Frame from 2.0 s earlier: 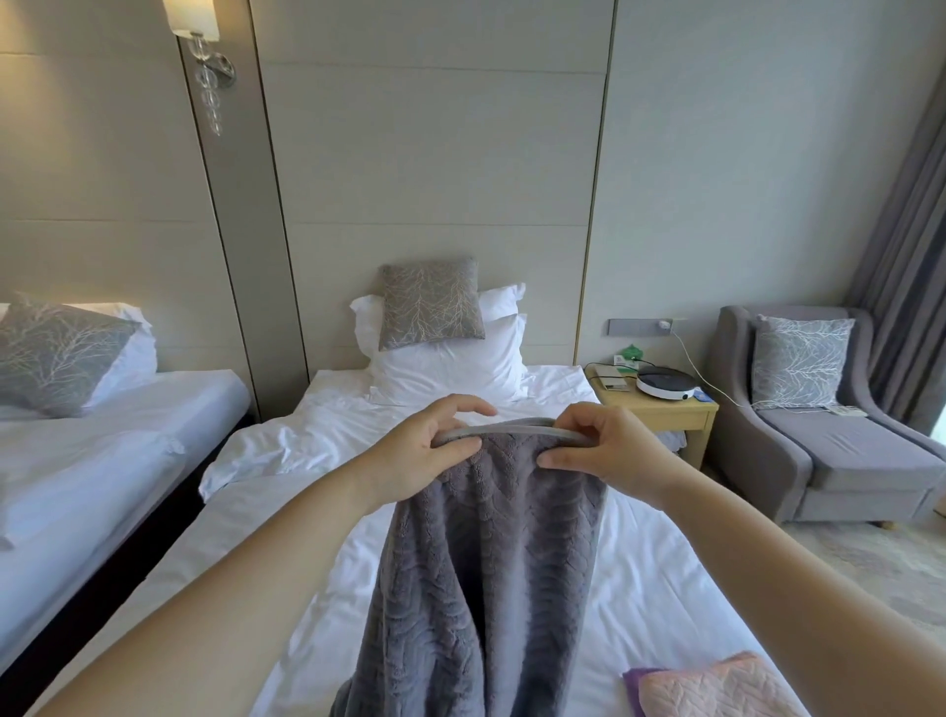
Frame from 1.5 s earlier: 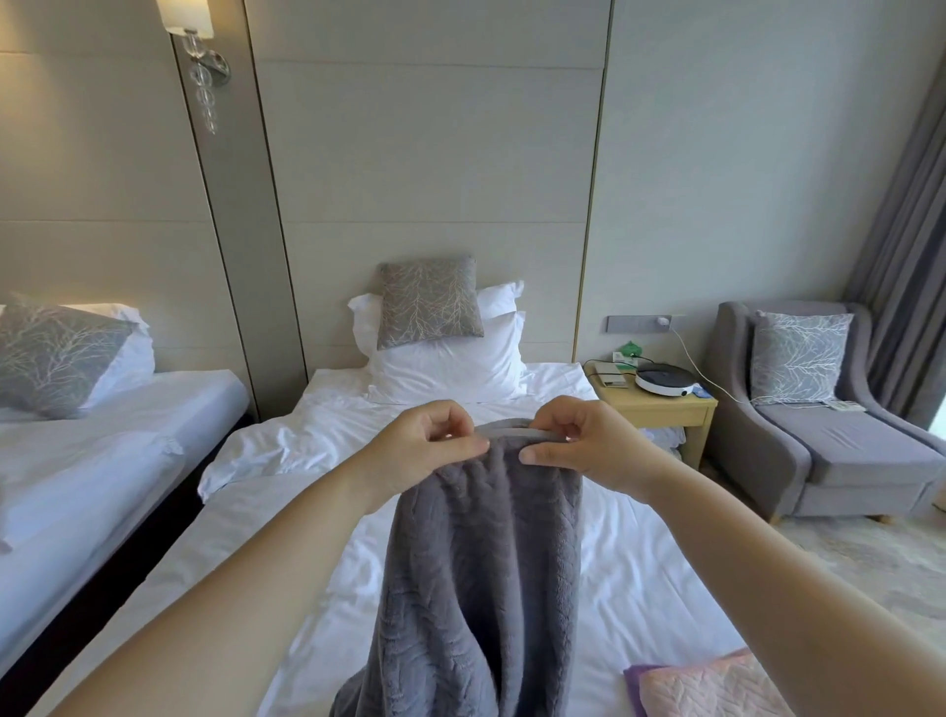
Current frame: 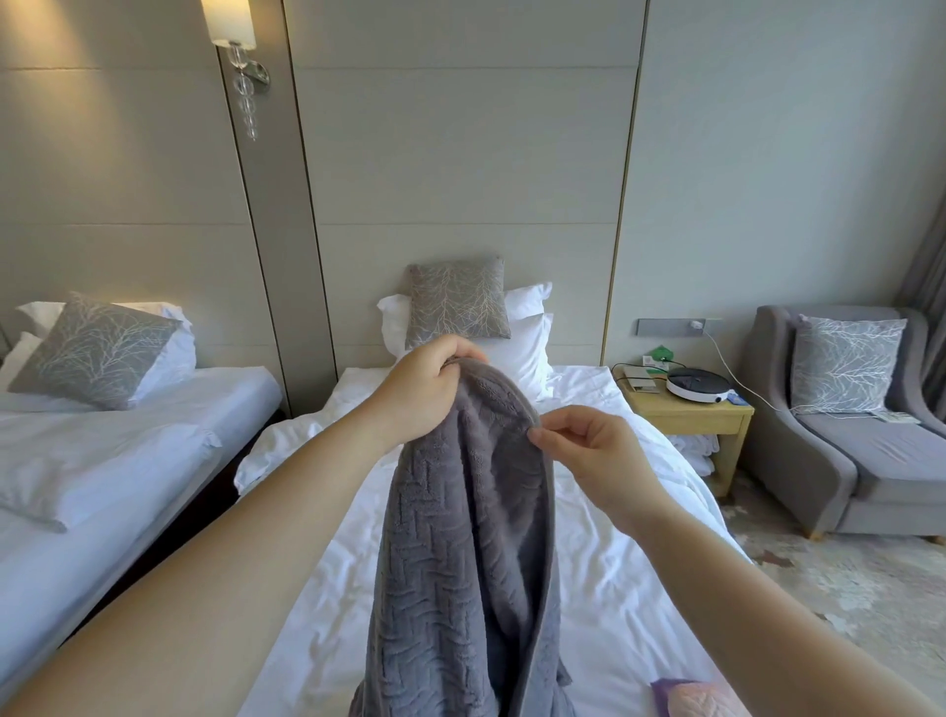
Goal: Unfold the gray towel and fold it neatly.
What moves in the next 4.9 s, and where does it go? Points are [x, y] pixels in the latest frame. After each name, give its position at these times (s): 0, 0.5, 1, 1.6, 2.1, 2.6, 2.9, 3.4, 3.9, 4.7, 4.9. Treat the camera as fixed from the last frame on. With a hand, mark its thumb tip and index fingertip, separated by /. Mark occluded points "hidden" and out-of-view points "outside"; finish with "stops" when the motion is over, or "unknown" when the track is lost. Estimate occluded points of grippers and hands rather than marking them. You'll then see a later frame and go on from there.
gray herringbone towel: [466, 554] [456, 556] [467, 544] [476, 567] [483, 587] [482, 554] [475, 556] [470, 536] [459, 532] [495, 592] [485, 589]
left hand: [452, 364]/[488, 359] [509, 378]/[505, 379] [475, 348]/[472, 343] [464, 387]/[491, 364] [535, 434]/[535, 422] [480, 354]/[483, 347] [494, 351]/[496, 340] [490, 345]/[490, 333] [444, 332]/[449, 319] [535, 439]/[496, 469] [527, 445]/[503, 451]
right hand: [530, 435]/[529, 437] [508, 468]/[511, 458] [533, 453]/[544, 468] [533, 451]/[533, 444] [536, 465]/[543, 441] [563, 452]/[532, 442] [493, 465]/[493, 461] [511, 450]/[494, 444] [508, 467]/[504, 472] [534, 459]/[530, 450] [531, 488]/[525, 476]

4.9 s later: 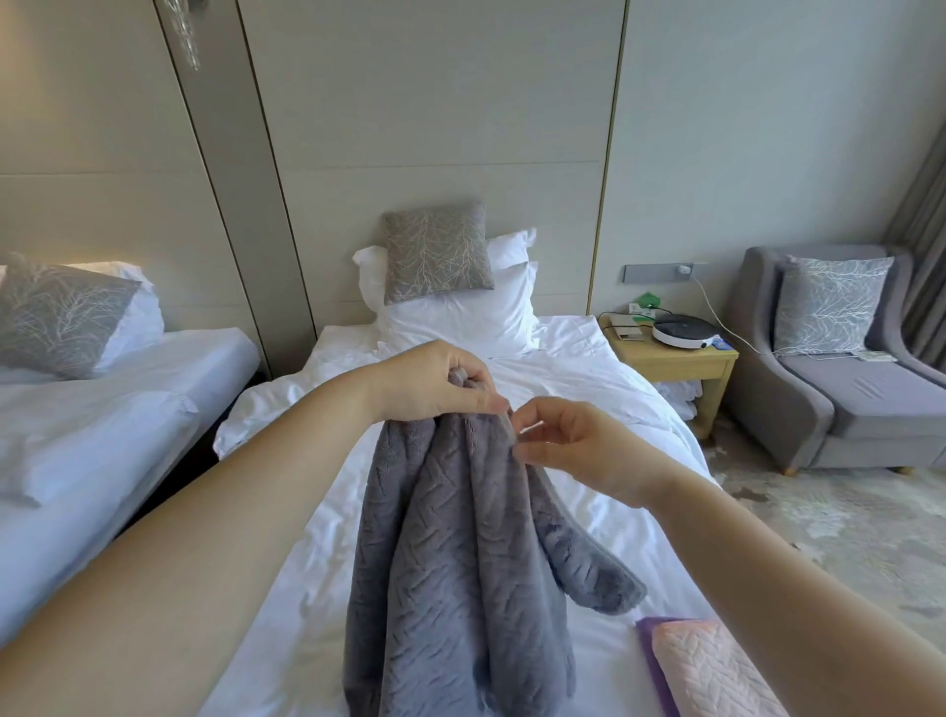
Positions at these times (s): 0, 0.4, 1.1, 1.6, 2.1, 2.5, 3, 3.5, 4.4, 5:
gray herringbone towel: [466, 562] [449, 524] [457, 527] [489, 542] [475, 572] [476, 591] [478, 567] [429, 515] [461, 439] [467, 419]
left hand: [509, 405]/[483, 413] [464, 321]/[451, 335] [404, 318]/[392, 340] [392, 371]/[374, 370] [458, 404]/[480, 412] [505, 446]/[496, 443] [493, 428]/[485, 427] [355, 344]/[378, 344] [306, 253]/[324, 248] [319, 257]/[327, 235]
right hand: [514, 451]/[508, 439] [498, 494]/[503, 488] [593, 538]/[606, 527] [611, 454]/[638, 450] [540, 439]/[521, 421] [504, 430]/[505, 421] [493, 416]/[507, 424] [543, 492]/[571, 481] [608, 257]/[624, 244] [603, 261]/[619, 240]

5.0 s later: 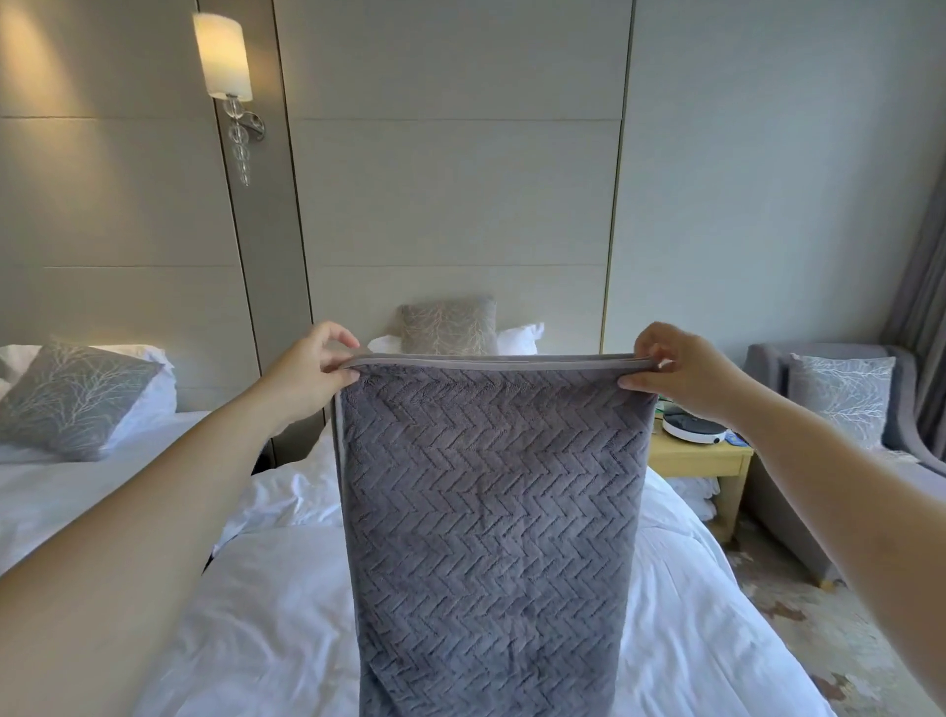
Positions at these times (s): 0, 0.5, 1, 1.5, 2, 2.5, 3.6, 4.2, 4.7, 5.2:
gray herringbone towel: [491, 540] [473, 484] [467, 394] [454, 665] outside outside outside outside outside outside
left hand: [354, 373]/[364, 354] [370, 367]/[384, 371] [390, 332]/[384, 319] outside outside outside outside outside outside [398, 668]/[396, 664]
right hand: [621, 383]/[636, 365] [562, 362]/[551, 361] [578, 322]/[569, 315] outside outside outside outside outside outside/[517, 701] [525, 677]/[523, 668]

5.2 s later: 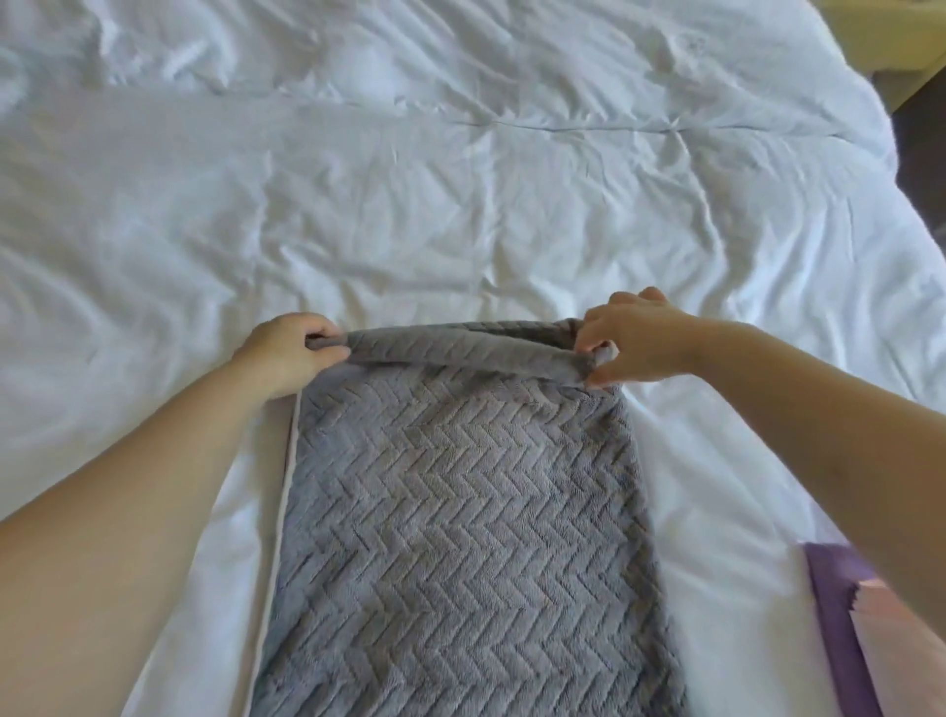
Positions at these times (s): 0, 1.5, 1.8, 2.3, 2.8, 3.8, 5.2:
gray herringbone towel: [466, 532] [475, 486] [469, 475] [473, 479] [472, 481] [463, 629] outside
left hand: [347, 351]/[344, 343] [334, 305]/[323, 281] [320, 291]/[317, 271] [286, 283]/[278, 255] [402, 343]/[390, 296] [416, 591]/[401, 517] outside
right hand: [577, 384]/[575, 368] [580, 308]/[604, 279] [516, 329]/[514, 294] [500, 342]/[501, 299] [502, 338]/[506, 291] [507, 591]/[537, 515] outside

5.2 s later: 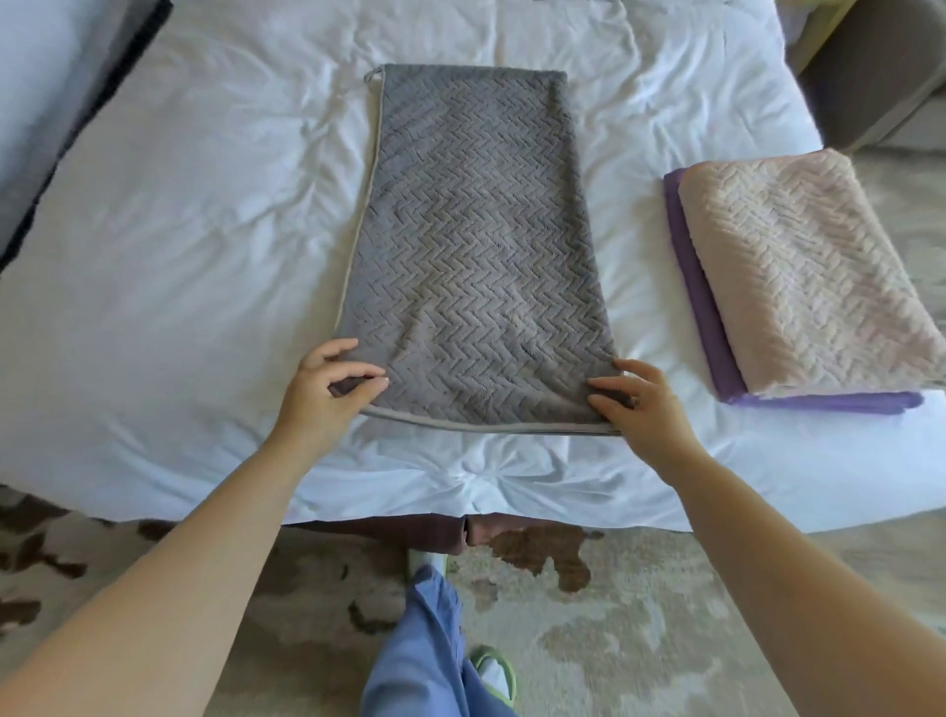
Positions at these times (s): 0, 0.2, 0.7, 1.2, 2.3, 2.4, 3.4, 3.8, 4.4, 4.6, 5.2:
gray herringbone towel: [476, 248] [478, 229] [481, 158] [475, 180] [479, 161] [479, 161] [486, 171] [484, 159] [480, 165] [481, 177] [480, 184]
left hand: [380, 384]/[379, 368] [379, 408]/[374, 339] [364, 148]/[360, 150] [375, 153]/[376, 166] [391, 288]/[401, 227] [383, 286]/[398, 228] [403, 141]/[382, 155] [381, 125]/[368, 139] [469, 145]/[461, 112] [465, 162]/[456, 128] [466, 167]/[459, 136]
right hand: [588, 400]/[589, 383] [584, 426]/[599, 357] [608, 171]/[613, 182] [578, 168]/[580, 183] [567, 286]/[559, 225] [572, 277]/[562, 232] [567, 142]/[576, 168] [588, 126]/[589, 135] [503, 135]/[522, 109] [513, 155]/[530, 127] [515, 161]/[531, 132]

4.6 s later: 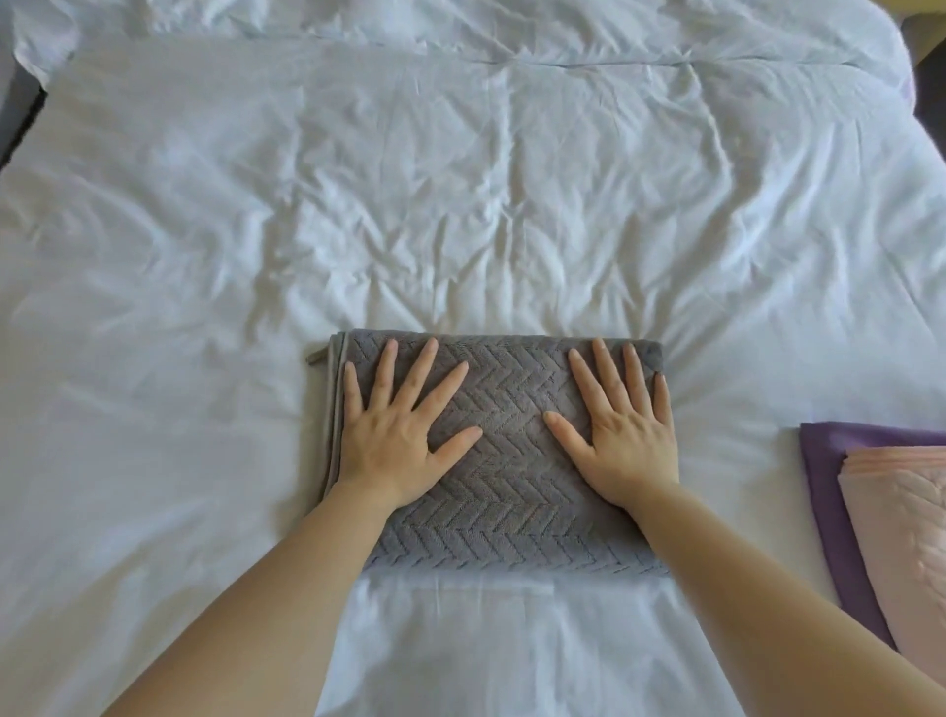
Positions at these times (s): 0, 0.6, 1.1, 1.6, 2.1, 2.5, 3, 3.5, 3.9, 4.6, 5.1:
gray herringbone towel: [500, 448] [498, 444] [501, 453] [628, 490] outside outside outside outside outside outside outside
left hand: [472, 424]/[457, 356] [474, 417]/[462, 355] [383, 437]/[331, 384] [462, 392]/[425, 315] outside outside outside outside outside outside outside
right hand: [552, 411]/[576, 349] [552, 404]/[575, 346] [614, 434]/[648, 382] [861, 503]/[906, 443] outside outside outside outside outside outside outside

